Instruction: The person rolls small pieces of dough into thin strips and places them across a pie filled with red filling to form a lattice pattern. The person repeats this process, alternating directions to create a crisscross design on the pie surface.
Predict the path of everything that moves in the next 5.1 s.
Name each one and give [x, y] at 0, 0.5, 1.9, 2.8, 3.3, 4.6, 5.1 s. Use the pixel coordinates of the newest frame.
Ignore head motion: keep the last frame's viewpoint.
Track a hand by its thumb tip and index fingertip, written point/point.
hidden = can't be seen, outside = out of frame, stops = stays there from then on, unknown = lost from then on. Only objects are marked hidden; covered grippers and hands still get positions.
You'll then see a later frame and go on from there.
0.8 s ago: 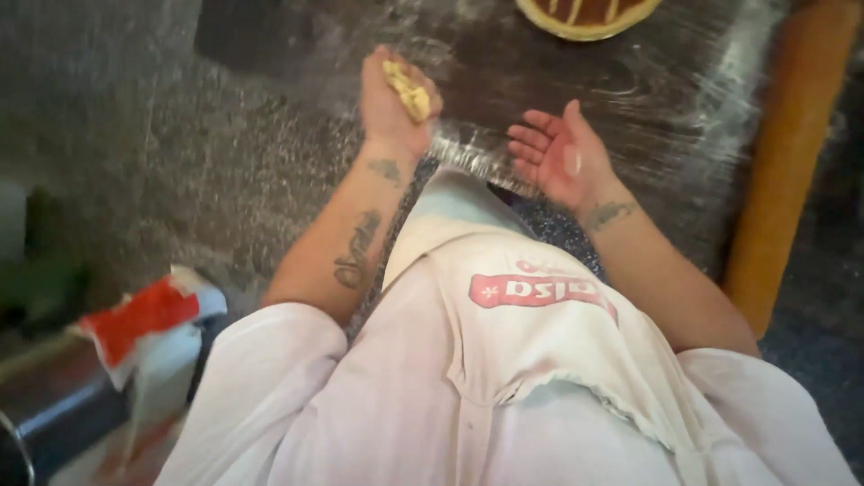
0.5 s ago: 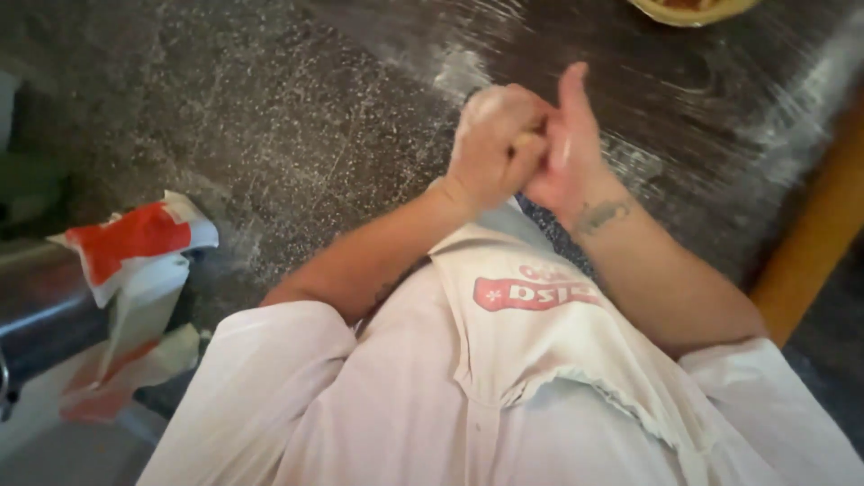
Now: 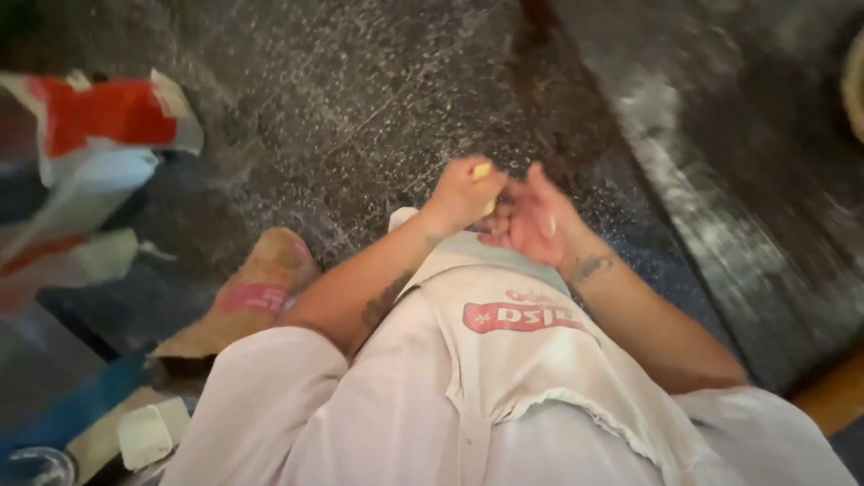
hand-rolled piece of yellow dough: [483, 180] [413, 262] [421, 210] [672, 52] hidden outside outside
left hand: [505, 182]/[495, 192] [418, 251]/[417, 257] [419, 196]/[423, 207] [678, 62]/[667, 36] [757, 86]/outside outside outside
right hand: [530, 164]/[487, 185] [488, 193]/[489, 192] [434, 167]/[432, 163] [724, 11]/[647, 4] outside outside outside

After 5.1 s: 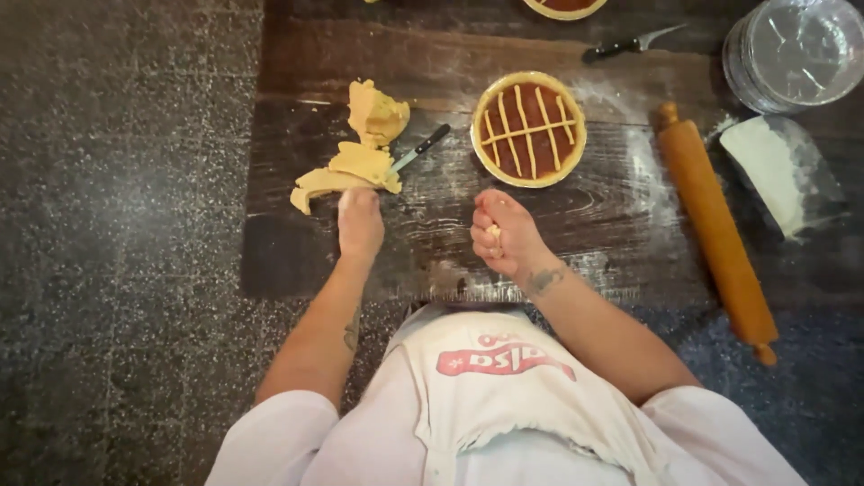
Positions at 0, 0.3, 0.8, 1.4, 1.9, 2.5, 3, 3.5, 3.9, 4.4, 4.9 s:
hand-rolled piece of yellow dough: [494, 236] [445, 230] hidden hidden hidden [477, 241] hidden hidden hidden [321, 191] hidden
red pie with crossed lattice strips: [528, 130] [528, 130] [528, 130] [528, 130] [528, 130] [528, 130] [528, 130] [516, 105] [478, 54] stops
left hand: [371, 198]/[370, 198] [396, 183]/[420, 173] [502, 227]/[496, 202] [437, 147]/[476, 91] [453, 182]/[482, 172] [469, 252]/[461, 191] [414, 215]/[408, 229] [417, 196]/[421, 210] [412, 175]/[416, 187] [295, 167]/[311, 177] [375, 232]/[353, 213]
right hand: [486, 197]/[478, 196] [449, 206]/[443, 185] [504, 169]/[446, 187] [439, 278]/[447, 87] [403, 274]/[420, 130] [480, 195]/[470, 201] [516, 227]/[523, 203] [582, 121]/[550, 132] [537, 67]/[510, 82] [448, 140]/[447, 121] [373, 136]/[356, 115]

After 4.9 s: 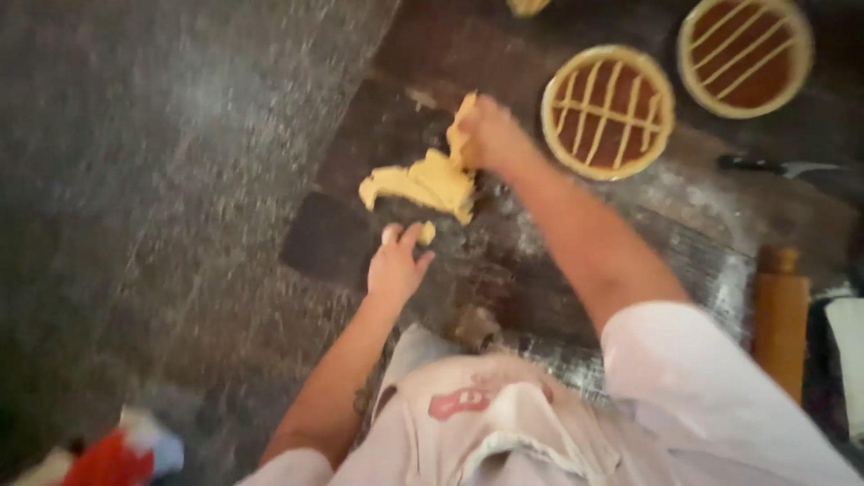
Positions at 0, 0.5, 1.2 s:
small bit of yellow dough: [427, 234] [503, 251] hidden
large lump of yellow dough: [466, 132] [593, 268] [623, 288]
left hand: [430, 250]/[416, 222] [501, 261]/[500, 248] [652, 322]/[640, 305]
right hand: [469, 155]/[462, 126] [583, 291]/[619, 259] [682, 359]/[705, 333]

